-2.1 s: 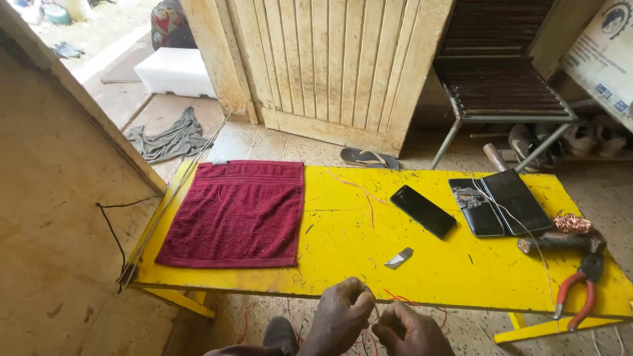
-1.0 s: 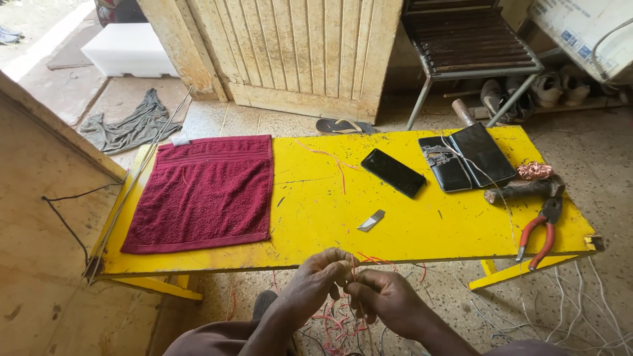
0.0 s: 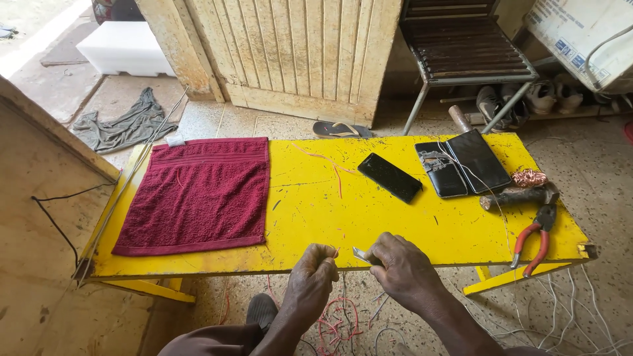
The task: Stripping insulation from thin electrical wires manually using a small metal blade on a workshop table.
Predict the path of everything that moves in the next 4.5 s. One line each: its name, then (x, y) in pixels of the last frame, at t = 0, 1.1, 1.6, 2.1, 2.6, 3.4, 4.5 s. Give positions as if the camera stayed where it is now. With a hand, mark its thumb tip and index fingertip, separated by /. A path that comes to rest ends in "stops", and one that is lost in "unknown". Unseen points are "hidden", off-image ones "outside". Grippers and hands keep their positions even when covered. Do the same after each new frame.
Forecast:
small metal blade: (360, 254) (346, 261) (348, 261) (355, 255) (349, 262) (351, 263) (392, 221)
thin copper wire with red insulation: (334, 259) (351, 277) (353, 277) (355, 275) (356, 278) (356, 276) (355, 281)
left hand: (329, 260)/(337, 262) (347, 268)/(350, 269) (353, 267)/(354, 267) (354, 267)/(352, 267) (359, 269)/(361, 265) (350, 262)/(353, 266) (357, 258)/(355, 266)
right hand: (372, 269)/(370, 261) (359, 264)/(355, 271) (360, 264)/(352, 270) (366, 258)/(357, 265) stops

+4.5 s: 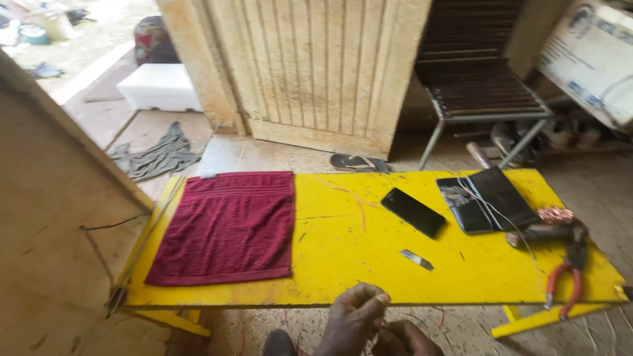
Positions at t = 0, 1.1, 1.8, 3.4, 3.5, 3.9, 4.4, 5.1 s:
thin copper wire with red insulation: (382, 318) (370, 322) (373, 307) (510, 304) (500, 306) (453, 336) (405, 307) (461, 294)
left hand: (383, 293)/(381, 302) (360, 289)/(367, 294) (361, 286)/(364, 287) unknown

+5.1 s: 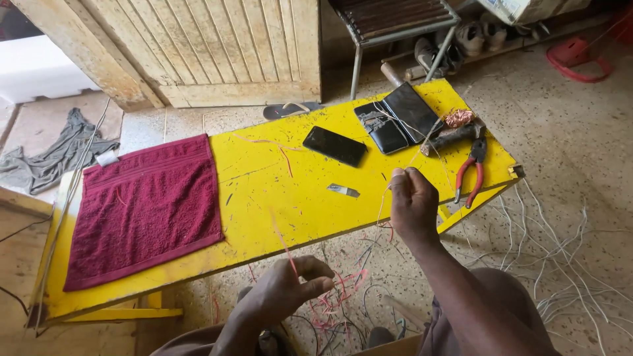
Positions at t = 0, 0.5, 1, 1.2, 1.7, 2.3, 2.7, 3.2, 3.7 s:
thin copper wire with red insulation: (381, 213) (384, 208) (322, 235) (329, 235) (400, 217) (394, 161) (368, 214) (411, 212) (389, 202)
left hand: (332, 285)/(331, 286) (354, 284)/(349, 250) (318, 246)/(333, 230) (278, 231)/(300, 247) (201, 227)/(222, 258) (324, 284)/(347, 262) (348, 273)/(351, 278) (350, 271)/(354, 276) (356, 268)/(358, 271)
right hand: (400, 173)/(393, 188) (395, 176)/(385, 190) (320, 234)/(305, 243) (333, 235)/(319, 271) (442, 167)/(430, 196) (390, 174)/(393, 204) (378, 199)/(364, 228) (426, 209)/(401, 248) (407, 193)/(393, 235)

